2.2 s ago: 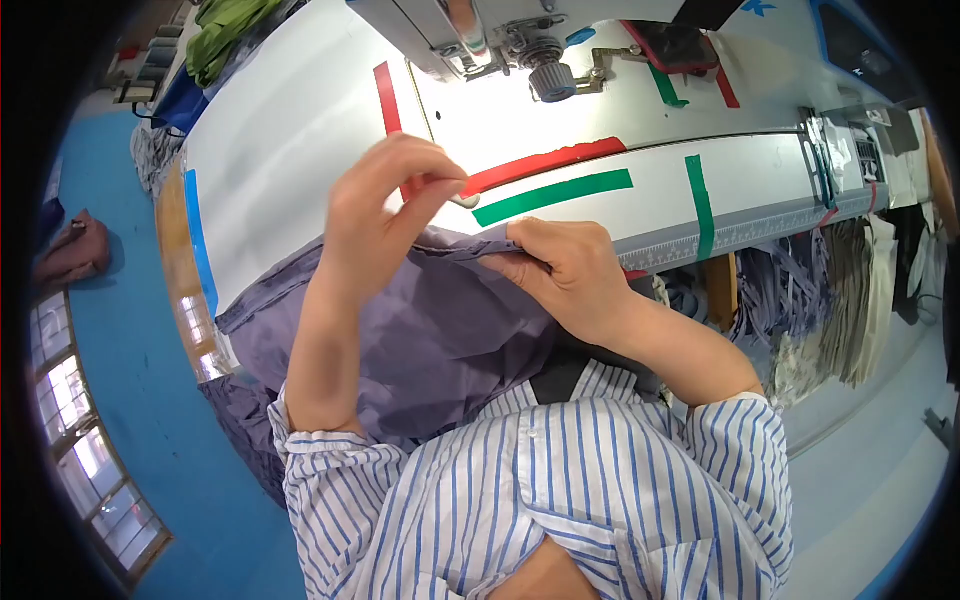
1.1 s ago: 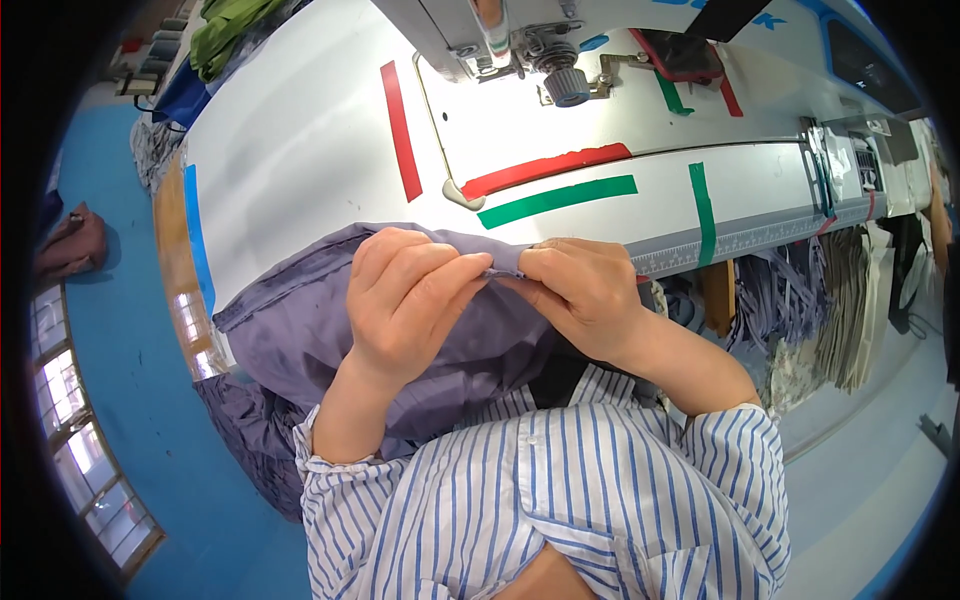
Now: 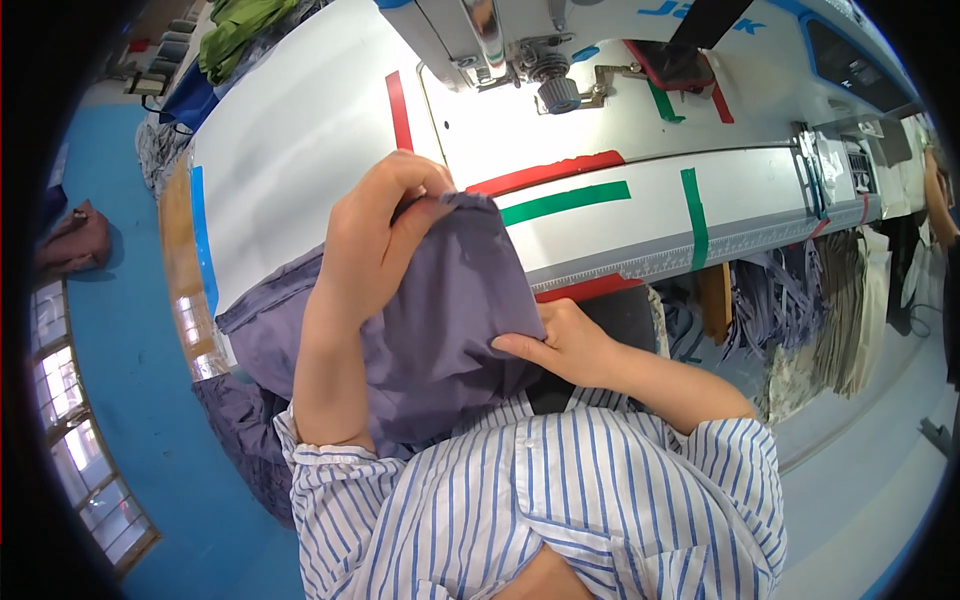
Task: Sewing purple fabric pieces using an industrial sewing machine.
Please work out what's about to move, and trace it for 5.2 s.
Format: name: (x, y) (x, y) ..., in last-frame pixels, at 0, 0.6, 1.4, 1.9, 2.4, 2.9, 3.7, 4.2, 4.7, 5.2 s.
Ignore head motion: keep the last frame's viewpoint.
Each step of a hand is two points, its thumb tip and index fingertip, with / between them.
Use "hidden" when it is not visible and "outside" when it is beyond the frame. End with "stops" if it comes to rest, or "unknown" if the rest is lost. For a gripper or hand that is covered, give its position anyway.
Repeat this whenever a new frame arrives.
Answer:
purple fabric piece: (417, 330) (432, 302) (450, 283) (435, 291) (425, 287) (427, 283) stops
left hand: (434, 199)/(433, 184) (497, 180)/(489, 166) (498, 130)/(480, 136) (506, 144)/(480, 154) (504, 141)/(470, 157) (506, 144)/(482, 148) (507, 148)/(480, 154) (506, 155)/(479, 160) (508, 151)/(480, 156) (506, 146)/(482, 151)
right hand: (496, 343)/(510, 340) (531, 207)/(533, 152) (537, 141)/(541, 136) (525, 153)/(540, 129) (525, 146)/(554, 140) (527, 149)/(540, 133) (529, 153)/(556, 146) (528, 152)/(540, 130) stops

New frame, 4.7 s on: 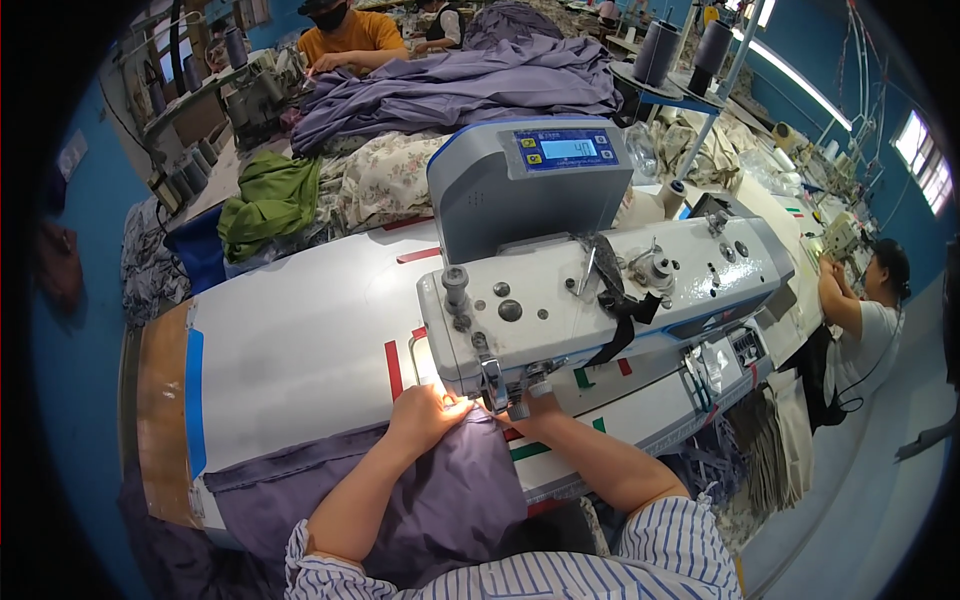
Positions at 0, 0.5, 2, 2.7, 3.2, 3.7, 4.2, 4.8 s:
purple fabric piece: (408, 498) (409, 498) (422, 501) (425, 503) (426, 504) (427, 501) (427, 509) (363, 512)
left hand: (469, 407)/(447, 408) (468, 404)/(449, 404) (458, 390)/(453, 387) (459, 435)/(468, 409) (463, 434)/(474, 408) (464, 439)/(475, 406) (466, 443)/(474, 409) (468, 471)/(472, 440)
right hand: (481, 404)/(488, 390) (481, 403)/(487, 390) (502, 412)/(484, 400) (504, 412)/(481, 401) (505, 405)/(503, 397) (496, 409)/(488, 390) (511, 404)/(508, 385) (526, 496)/(500, 478)

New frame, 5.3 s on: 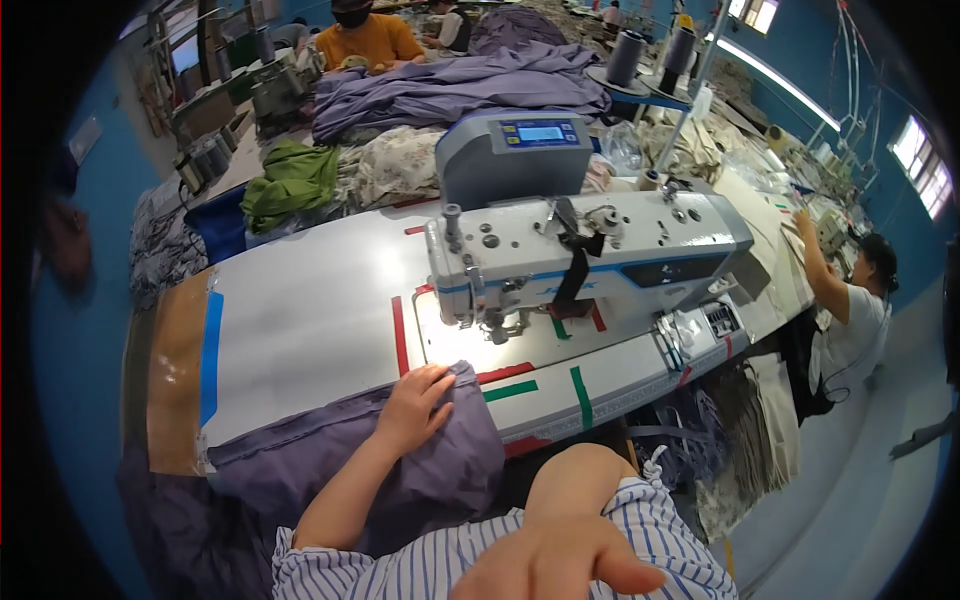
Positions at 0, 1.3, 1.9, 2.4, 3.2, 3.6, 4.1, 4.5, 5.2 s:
purple fabric piece: (390, 472) (405, 467) (405, 464) (391, 459) (403, 494) (358, 475) (381, 515) (403, 523) (411, 526)
left hand: (448, 405)/(452, 377) (446, 404)/(450, 377) (445, 399)/(449, 372) (431, 391)/(424, 382) (423, 448)/(421, 443) (435, 451)/(431, 431) (463, 476)/(489, 452) (470, 487)/(488, 462) (472, 492)/(491, 469)
right hand: (689, 561)/outside (671, 566)/outside (686, 497)/outside (431, 490)/(414, 468) (474, 459)/(477, 440) (462, 457)/(479, 458) (471, 491)/(464, 487) (474, 503)/(479, 500) (474, 510)/(481, 505)

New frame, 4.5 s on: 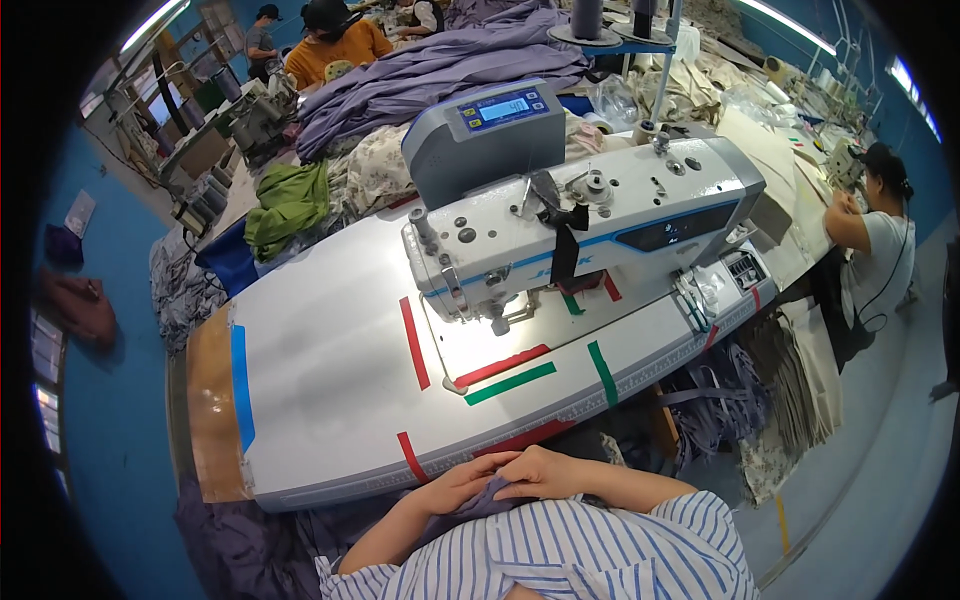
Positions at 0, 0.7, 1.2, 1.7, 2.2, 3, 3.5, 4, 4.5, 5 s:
purple fabric piece: (435, 522) (442, 524) (441, 518) (464, 498) (461, 511) (441, 503) (450, 506) (438, 497) (424, 450) (423, 463)
left hand: (497, 480)/(515, 452) (501, 484)/(519, 459) (478, 469)/(482, 465) (465, 465)/(468, 451) (473, 484)/(482, 467) (386, 495)/(385, 484) (400, 507)/(399, 495) (324, 516)/(317, 506) (369, 388)/(367, 362) (488, 384)/(502, 374)
right hand: (500, 497)/(506, 493) (501, 504)/(508, 498) (499, 502)/(504, 495) (500, 452)/(488, 438) (509, 474)/(495, 461) (539, 431)/(542, 428) (548, 441)/(543, 436) (538, 409)/(539, 410) (487, 371)/(490, 374) (485, 402)/(487, 394)

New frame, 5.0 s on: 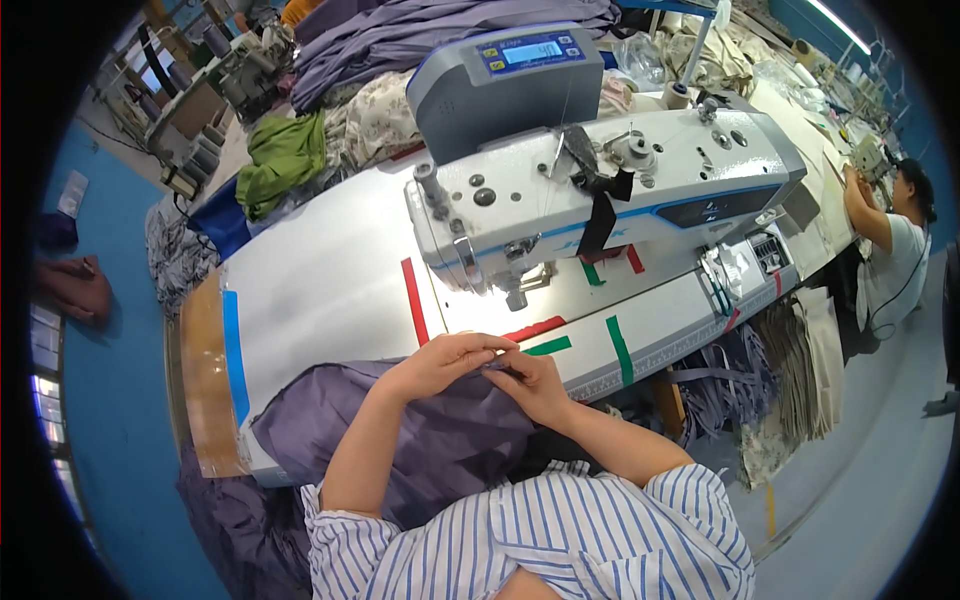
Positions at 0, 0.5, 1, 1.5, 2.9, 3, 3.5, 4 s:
left hand: (493, 358)/(509, 346) (483, 349)/(483, 337) (484, 358)/(482, 347) (480, 357)/(478, 346) (472, 366)/(468, 357) (460, 364)/(456, 355) (410, 347)/(406, 339) (480, 330)/(477, 322)
right hand: (488, 376)/(491, 366) (490, 357)/(491, 357) (494, 359)/(490, 357) (492, 359)/(491, 356) (491, 378)/(489, 368) (482, 403)/(479, 394) (475, 438)/(496, 435) (529, 448)/(540, 433)

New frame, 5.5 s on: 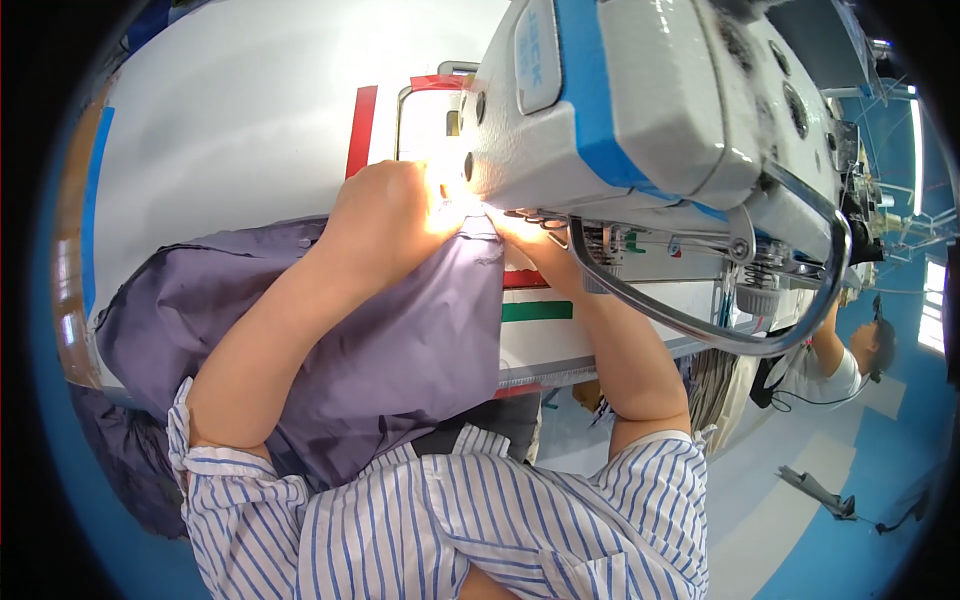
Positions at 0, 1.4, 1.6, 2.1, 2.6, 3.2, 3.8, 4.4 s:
left hand: (453, 200)/(433, 202) (432, 250)/(462, 223) (434, 249)/(466, 218) (439, 253)/(469, 223) (438, 256)/(465, 225) (446, 256)/(474, 218) (441, 255)/(469, 221) (419, 229)/(422, 206)

